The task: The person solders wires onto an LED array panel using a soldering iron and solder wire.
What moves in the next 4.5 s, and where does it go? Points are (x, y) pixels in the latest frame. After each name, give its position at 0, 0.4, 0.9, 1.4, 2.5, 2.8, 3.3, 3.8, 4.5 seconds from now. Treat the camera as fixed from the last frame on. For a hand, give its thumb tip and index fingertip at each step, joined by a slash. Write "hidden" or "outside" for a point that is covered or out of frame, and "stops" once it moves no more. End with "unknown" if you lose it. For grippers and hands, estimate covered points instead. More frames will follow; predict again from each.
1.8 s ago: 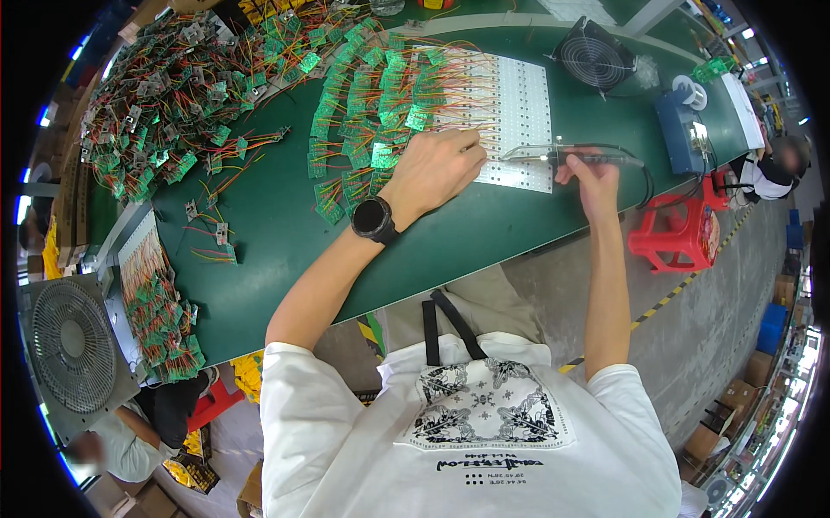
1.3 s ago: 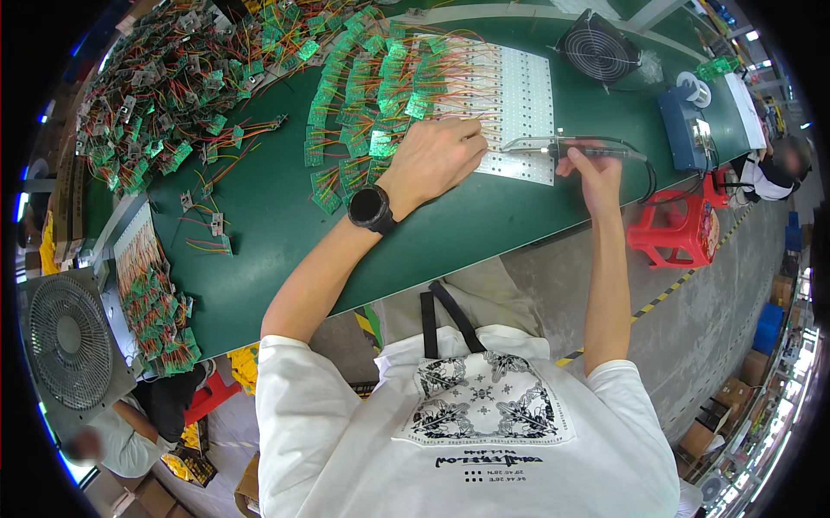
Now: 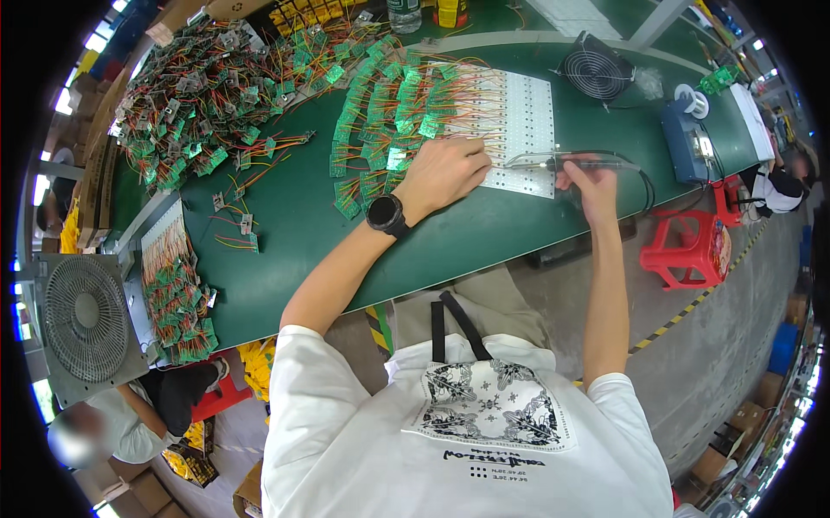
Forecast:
left hand: (485, 171)/(482, 165) (485, 170)/(483, 164) (520, 220)/(518, 195) (428, 147)/(413, 165) (453, 195)/(462, 185) (490, 183)/(490, 180) (491, 175)/(490, 170) stops
right hand: (568, 164)/(566, 155) (576, 160)/(573, 151) (581, 153)/(578, 148) (592, 151)/(588, 144) (585, 150)/(582, 145) (586, 149)/(581, 145) (577, 160)/(574, 153) stops

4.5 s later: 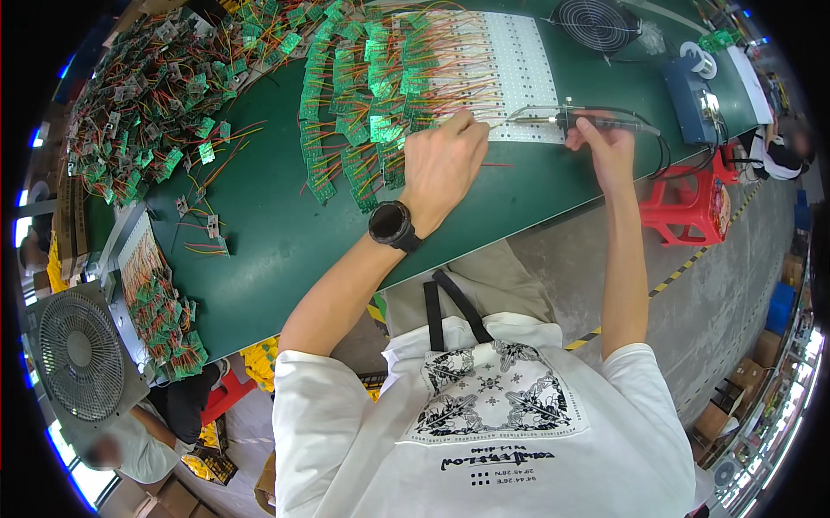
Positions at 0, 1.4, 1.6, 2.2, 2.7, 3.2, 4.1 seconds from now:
small green circuit board with wires: (223, 246) (223, 246) (223, 246) (223, 246) (223, 246) (223, 246) (221, 264)

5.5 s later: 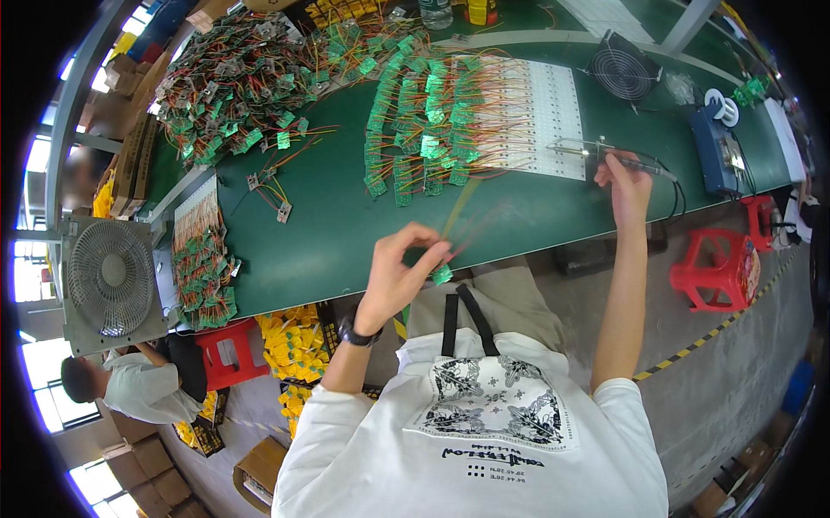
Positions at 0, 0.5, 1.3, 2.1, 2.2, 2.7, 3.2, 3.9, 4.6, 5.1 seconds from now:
small green circuit board with wires: (441, 275) (493, 199) hidden hidden hidden hidden hidden hidden hidden hidden
left hand: (436, 245)/(436, 241) (527, 163)/(523, 167) (520, 179)/(521, 172) (517, 175)/(516, 169) (517, 174)/(516, 168) (517, 174)/(516, 168) (517, 172)/(517, 167) (525, 178)/(519, 172) (518, 179)/(519, 172) (517, 179)/(517, 172)

